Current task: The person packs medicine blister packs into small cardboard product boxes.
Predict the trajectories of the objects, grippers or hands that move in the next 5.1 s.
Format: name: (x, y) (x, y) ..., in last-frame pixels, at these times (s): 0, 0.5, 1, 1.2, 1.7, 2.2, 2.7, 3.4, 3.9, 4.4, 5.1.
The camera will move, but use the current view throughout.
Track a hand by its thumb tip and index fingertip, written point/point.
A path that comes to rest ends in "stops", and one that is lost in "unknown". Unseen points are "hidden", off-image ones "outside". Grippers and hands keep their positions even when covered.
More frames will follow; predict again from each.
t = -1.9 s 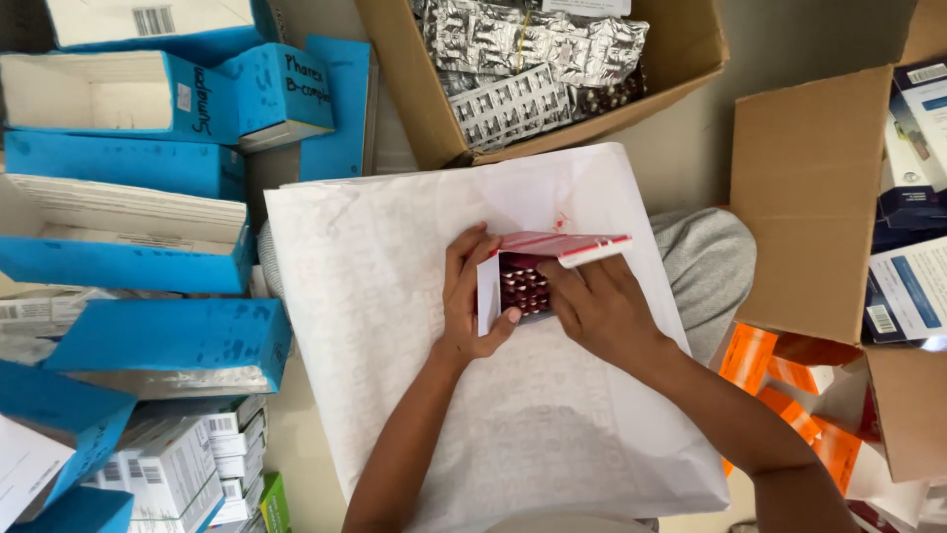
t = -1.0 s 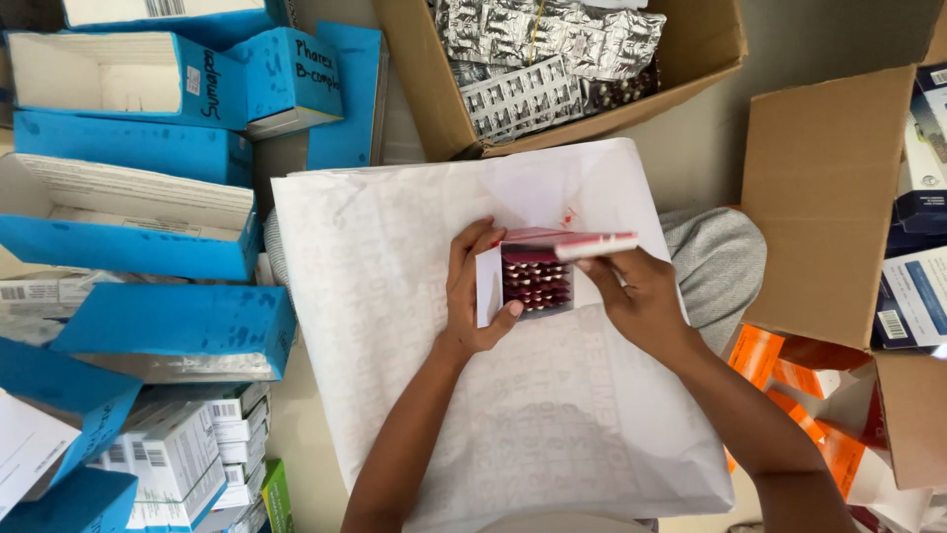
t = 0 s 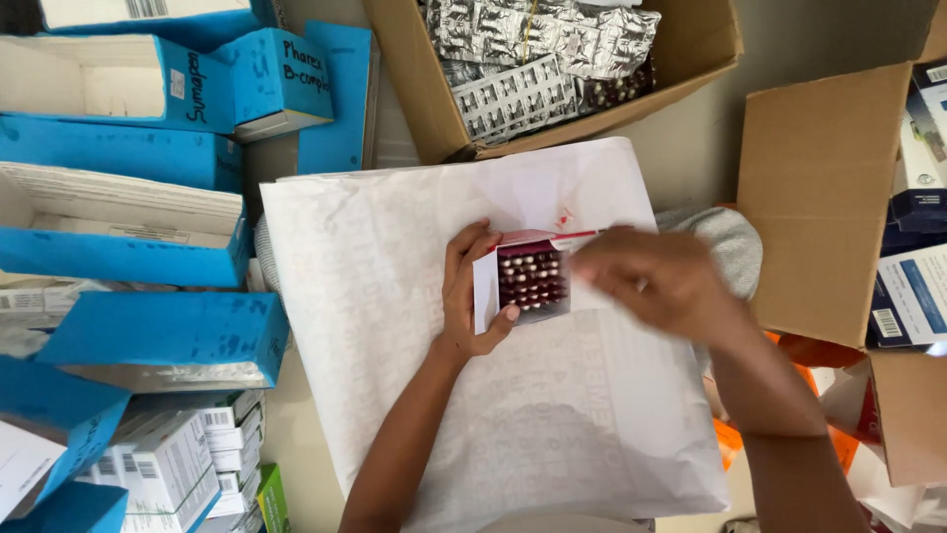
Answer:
pink-backed capsule blister pack: hidden hidden hidden hidden (600, 91) (584, 388) (533, 300) (518, 279) hidden hidden hidden
pink-backed capsule blister pack: hidden hidden hidden hidden hidden (645, 78) (645, 78) (645, 78) (645, 78) (644, 72) (662, 58)
left hand: (521, 304)/(495, 239) (507, 312)/(492, 238) (488, 311)/(470, 235) (491, 313)/(473, 236) (497, 311)/(479, 239) (498, 313)/(477, 241) (501, 318)/(476, 247) (512, 319)/(490, 249) (509, 299)/(479, 233) (513, 290)/(484, 224) (511, 290)/(481, 225)

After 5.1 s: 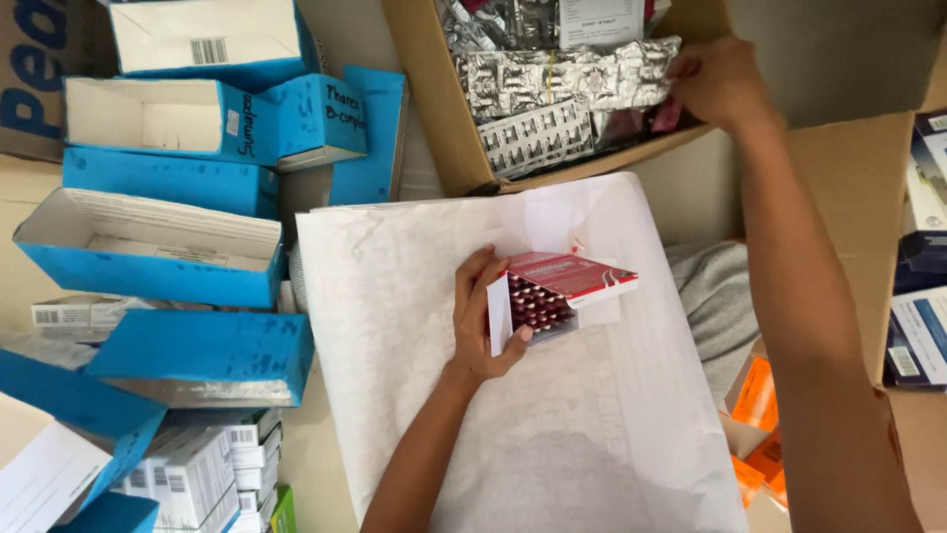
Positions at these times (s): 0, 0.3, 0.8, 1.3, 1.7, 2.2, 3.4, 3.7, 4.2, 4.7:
red and white amoxicillin box: (545, 296) (541, 302) (542, 312) (540, 318) (541, 319) (539, 318) (535, 314) (536, 315) (537, 316) (534, 309)
pink-backed capsule blister pack: (669, 110) (689, 152) (590, 336) (541, 318) (536, 312) hidden hidden hidden hidden hidden
left hand: (533, 325)/(504, 262) (529, 327)/(501, 266) (524, 343)/(498, 275) (530, 352)/(503, 284) (532, 353)/(508, 287) (522, 344)/(499, 279) (512, 343)/(489, 272) (515, 345)/(491, 274) (515, 346)/(491, 275) (515, 339)/(489, 267)
right hand: (677, 93)/(670, 77) (723, 173)/(721, 133) (605, 348)/(618, 337) (582, 318)/(584, 318) (577, 315)/(558, 298) (574, 318)/(564, 302) (572, 351)/(555, 340) (578, 346)/(553, 326) (578, 345)/(554, 318) (578, 332)/(555, 308)

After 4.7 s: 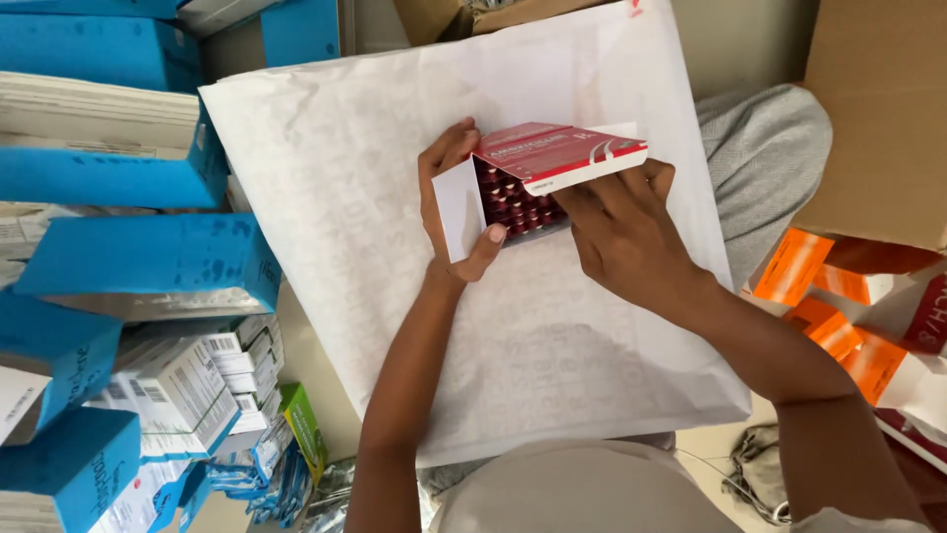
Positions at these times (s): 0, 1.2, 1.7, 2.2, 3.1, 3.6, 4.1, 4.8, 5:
red and white amoxicillin box: (525, 187) (523, 174) (520, 178) (502, 186) (514, 201) (510, 196) (502, 198) (499, 207) (486, 218)
pink-backed capsule blister pack: hidden hidden hidden hidden (513, 219) (498, 202) (490, 207) hidden hidden
left hand: (502, 222)/(470, 136) (511, 210)/(474, 131) (493, 212)/(467, 137) (455, 219)/(451, 130) (521, 251)/(474, 149) (523, 249)/(476, 146) (512, 242)/(463, 145) (503, 275)/(429, 145) (437, 339)/(406, 185)

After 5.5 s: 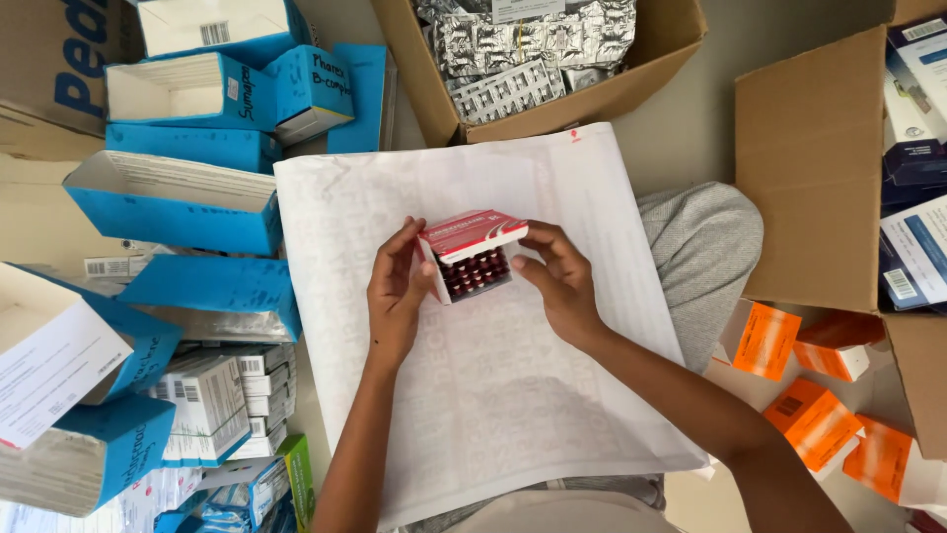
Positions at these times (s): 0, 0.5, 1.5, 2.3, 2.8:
red and white amoxicillin box: (472, 258) (460, 261) (460, 264) (456, 259) (452, 255)
left hand: (430, 265)/(416, 227) (452, 264)/(423, 228) (461, 318)/(445, 262) (455, 302)/(446, 279) (447, 296)/(463, 284)
right hand: (519, 259)/(516, 230) (485, 214)/(486, 214) (499, 291)/(484, 254) (493, 289)/(493, 263) (487, 287)/(497, 269)

